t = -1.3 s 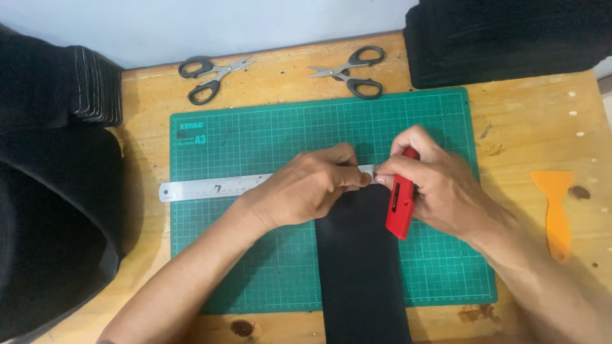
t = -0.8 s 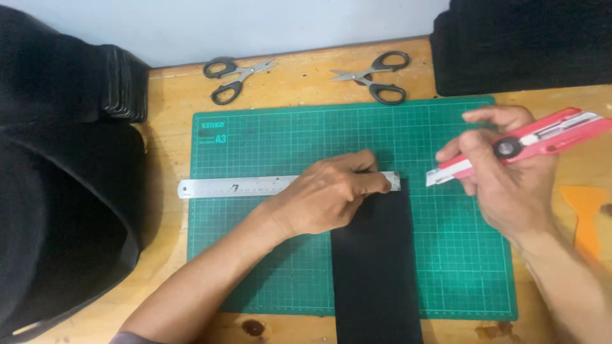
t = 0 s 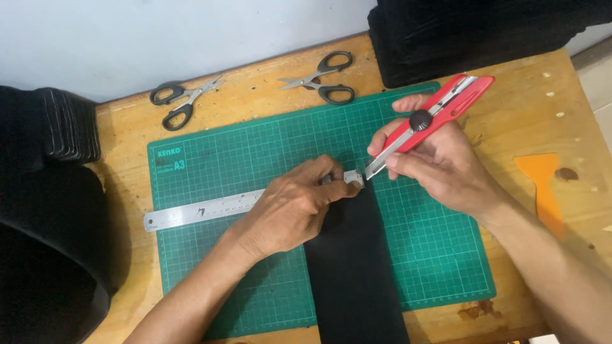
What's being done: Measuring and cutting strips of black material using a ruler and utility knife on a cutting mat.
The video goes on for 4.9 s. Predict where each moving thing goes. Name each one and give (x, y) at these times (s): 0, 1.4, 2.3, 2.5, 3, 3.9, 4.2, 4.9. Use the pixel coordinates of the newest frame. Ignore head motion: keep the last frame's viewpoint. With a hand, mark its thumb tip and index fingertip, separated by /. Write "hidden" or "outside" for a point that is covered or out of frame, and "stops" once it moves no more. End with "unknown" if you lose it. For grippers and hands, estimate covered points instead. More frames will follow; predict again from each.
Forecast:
red utility knife: (430, 120) (392, 112) (387, 113) (386, 114) (382, 116) (374, 115) stops
left hand: (327, 191)/(358, 189) (324, 192)/(356, 190) (325, 193)/(355, 191) (323, 192)/(356, 191) (325, 192)/(355, 192) (329, 195)/(357, 191) (353, 211)/(357, 194) (354, 212)/(355, 195)
right hand: (386, 158)/(393, 115) (372, 144)/(373, 81) (368, 148)/(369, 82) (367, 149)/(369, 83) (364, 153)/(362, 89) (355, 157)/(355, 117) (357, 153)/(357, 114) (361, 152)/(353, 104)

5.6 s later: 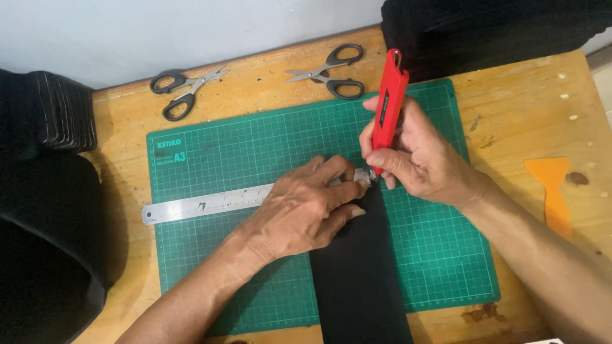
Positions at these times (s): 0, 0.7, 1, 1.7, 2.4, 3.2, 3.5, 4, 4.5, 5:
steel ruler: (257, 196) (256, 197) (252, 199) (249, 199) (246, 198) (220, 203) (209, 195) (223, 215) (239, 209) (238, 210)
red utility knife: (387, 113) (402, 109) (408, 135) (393, 153) stops
black fabric strip: (359, 268) (357, 270) (358, 275) (359, 286) (360, 283) (358, 279) (357, 281) (356, 274) (340, 278) (336, 279)
left hand: (359, 209)/(362, 194) (359, 211)/(360, 197) (357, 213)/(360, 195) (354, 208)/(353, 205) (334, 195)/(339, 174) (311, 176)/(306, 164) (281, 156)/(289, 147) (338, 190)/(336, 189) (332, 180)/(338, 190) (335, 187)/(335, 198)
right hand: (369, 153)/(366, 109) (374, 150)/(383, 114) (401, 157)/(413, 128) (375, 185)/(372, 171) (376, 188)/(372, 175) (374, 179)/(375, 181) (377, 208)/(376, 182) (359, 178)/(354, 183) (347, 186)/(342, 191) (360, 175)/(357, 168)

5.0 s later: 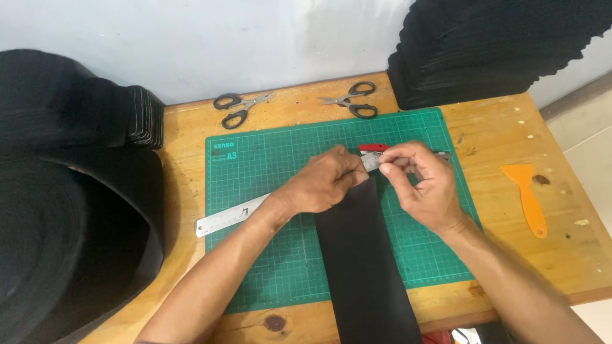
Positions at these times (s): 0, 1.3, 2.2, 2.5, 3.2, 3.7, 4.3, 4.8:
steel ruler: (283, 195) (272, 184) (364, 224) (360, 216) (367, 222) stops
red utility knife: (400, 152) (394, 153) (441, 144) stops
black fabric strip: (361, 260) (363, 248) (353, 231) (351, 227) (349, 213) stops
black-handled scissors: (350, 100) (350, 100) (350, 100) (350, 100) (350, 100) (350, 100) (343, 103) (373, 132)
left hand: (363, 176)/(362, 187) (347, 169)/(348, 158) (361, 172)/(361, 124) (355, 169)/(335, 122) (358, 176)/(341, 147) (356, 184)/(343, 150) stops
right hand: (384, 162)/(382, 155) (389, 160)/(380, 150) (376, 172)/(384, 153) (372, 163)/(378, 148) (363, 143)/(354, 131) (355, 126)/(352, 117) (351, 99)/(346, 90) (375, 140)/(383, 136)

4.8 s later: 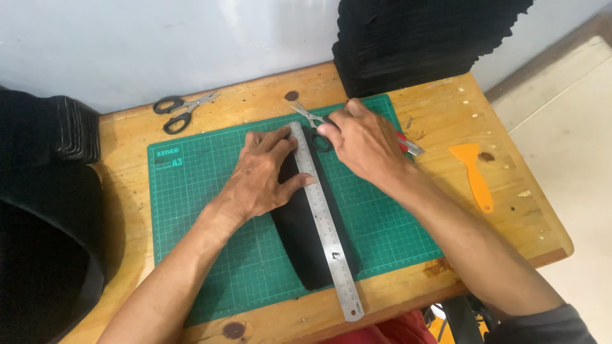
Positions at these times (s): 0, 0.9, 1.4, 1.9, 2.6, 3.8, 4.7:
black-handled scissors: (320, 122) (391, 167) (429, 179) stops
left hand: (310, 178)/(295, 144) (313, 187)/(294, 144) (313, 199)/(299, 146) (327, 221)/(305, 163) (345, 257)/(311, 159) (338, 246)/(313, 168) (339, 246)/(310, 161)
right hand: (324, 130)/(333, 126) (384, 164)/(379, 162) (307, 131)/(307, 131) (353, 257)/(354, 249) (361, 266)/(359, 262) (353, 259)/(359, 262) (307, 123)/(304, 116)

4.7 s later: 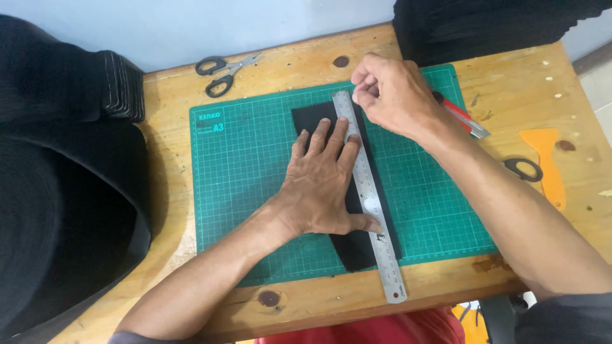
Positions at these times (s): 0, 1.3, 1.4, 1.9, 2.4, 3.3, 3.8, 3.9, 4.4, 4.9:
left hand: (381, 231)/(358, 137) (379, 219)/(359, 142) (378, 220)/(360, 140) (377, 216)/(360, 139) (378, 223)/(361, 141) (379, 225)/(359, 146) (375, 212)/(359, 148) stops
right hand: (358, 95)/(355, 86) (358, 100)/(353, 91) (358, 99)/(351, 91) (360, 99)/(350, 92) (408, 269)/(400, 254) (396, 250)/(397, 250) (378, 167)/(382, 166) (374, 113)/(373, 110) (349, 101)/(338, 99) (359, 92)/(345, 92)

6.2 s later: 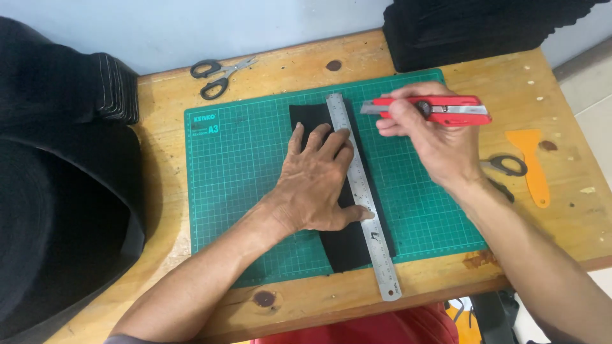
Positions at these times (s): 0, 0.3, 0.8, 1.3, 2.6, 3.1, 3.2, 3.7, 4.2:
red utility knife: (428, 109) (405, 120) (417, 140) (427, 252) (416, 247) (391, 117) (373, 109) (358, 99) (359, 99)
left hand: (371, 218)/(349, 151) (369, 217)/(350, 149) (371, 225)/(350, 156) (372, 227)/(353, 149) (370, 232)/(354, 148) stops
right hand: (394, 106)/(393, 97) (375, 113)/(380, 100) (381, 124)/(377, 111) (406, 270)/(394, 252) (403, 261)/(392, 250) (365, 123)/(367, 107) (367, 120)/(356, 95) (349, 114)/(352, 110) (351, 114)/(350, 109)

